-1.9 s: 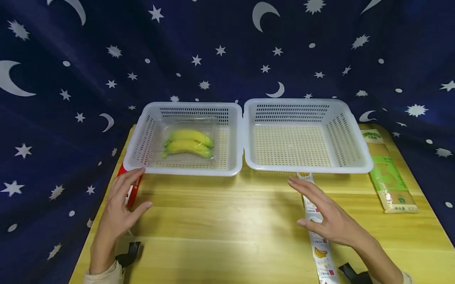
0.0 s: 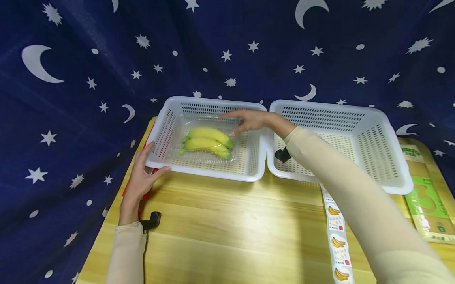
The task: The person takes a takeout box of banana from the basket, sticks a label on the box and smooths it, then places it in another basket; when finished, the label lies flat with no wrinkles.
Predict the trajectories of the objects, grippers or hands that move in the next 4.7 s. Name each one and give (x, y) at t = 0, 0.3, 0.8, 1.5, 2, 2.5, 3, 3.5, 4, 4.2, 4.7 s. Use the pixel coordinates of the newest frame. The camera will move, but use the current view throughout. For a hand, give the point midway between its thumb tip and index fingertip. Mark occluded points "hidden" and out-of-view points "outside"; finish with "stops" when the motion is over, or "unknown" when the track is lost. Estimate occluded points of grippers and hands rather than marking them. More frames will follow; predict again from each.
clear plastic box of bananas: (207, 142) (207, 142) (206, 141) (209, 138) (211, 138) (210, 136) (218, 141) (234, 176) (254, 230) (261, 235) (264, 229)
right hand: (229, 126) (228, 126) (228, 126) (230, 120) (232, 119) (236, 116) (252, 119) (277, 154) (300, 207) (307, 217) (302, 216)

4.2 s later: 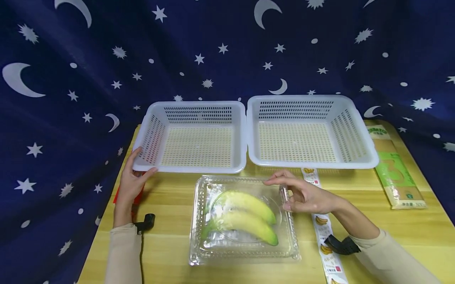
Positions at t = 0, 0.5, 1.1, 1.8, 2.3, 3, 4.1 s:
clear plastic box of bananas: (243, 219) (248, 214) (247, 210) (246, 209) (252, 206) stops
left hand: (149, 158) (150, 158) (150, 159) (150, 158) (149, 158) (198, 163) (226, 178)
right hand: (281, 198) (280, 199) (277, 193) (276, 193) (276, 192) (301, 189) (320, 195)

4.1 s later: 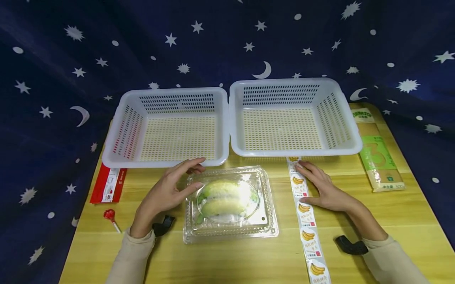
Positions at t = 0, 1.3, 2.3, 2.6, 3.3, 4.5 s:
strip of banana labels: (306, 216) (298, 210) (274, 164) (256, 165) (246, 170) (240, 173)
banana label sticker: (306, 215) (296, 199) (278, 174) (258, 173) (248, 180) (242, 181)
left hand: (206, 174) (209, 178) (219, 185) (227, 195) (240, 200) (227, 185)
right hand: (305, 184) (303, 182) (278, 142) (259, 142) (245, 151) (242, 161)

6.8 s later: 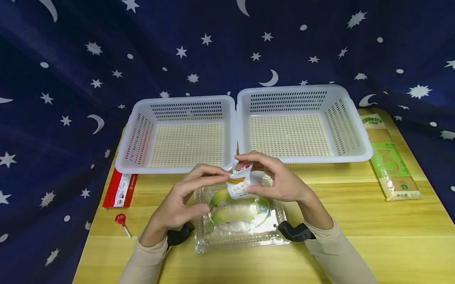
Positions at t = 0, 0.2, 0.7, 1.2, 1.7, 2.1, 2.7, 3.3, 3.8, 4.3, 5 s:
strip of banana labels: (243, 175) (250, 179) (286, 207) (312, 222) (314, 216) (321, 208) (320, 207) (295, 219) (291, 222) stops
banana label sticker: (238, 185) (232, 186) (223, 183) (236, 206) (239, 208) (240, 209) (240, 208) (240, 209) (240, 208) stops
left hand: (223, 194) (206, 192) (197, 194) (222, 202) (232, 205) (233, 206) (232, 208) (232, 207) (234, 208) (233, 206) (204, 200)
right hand: (247, 176) (253, 175) (296, 177) (313, 204) (312, 202) (314, 197) (312, 192) (297, 197) (270, 222) (261, 227) (286, 205)

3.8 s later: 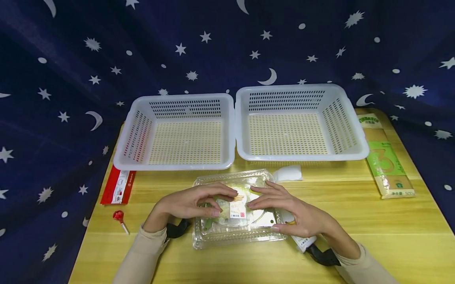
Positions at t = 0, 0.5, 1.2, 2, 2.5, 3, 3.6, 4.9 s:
clear plastic box of bananas: (238, 207) (238, 207) (238, 207) (238, 209) (241, 209) (241, 209) (237, 210) (277, 112)
banana label sticker: (237, 205) (238, 204) (237, 202) (236, 203) (238, 204) (238, 204) (236, 207) (272, 101)
left hand: (232, 205) (231, 203) (202, 197) (198, 194) (209, 194) (210, 195) (205, 198) (244, 92)
right hand: (267, 219) (259, 224) (283, 202) (365, 142) (359, 139) stops

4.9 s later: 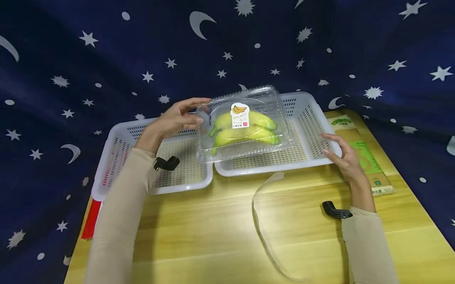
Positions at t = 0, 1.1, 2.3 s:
clear plastic box of bananas: (244, 126) (263, 137) (269, 140)
banana label sticker: (240, 115) (268, 129) (270, 131)
left hand: (211, 110) (245, 119) (249, 132)

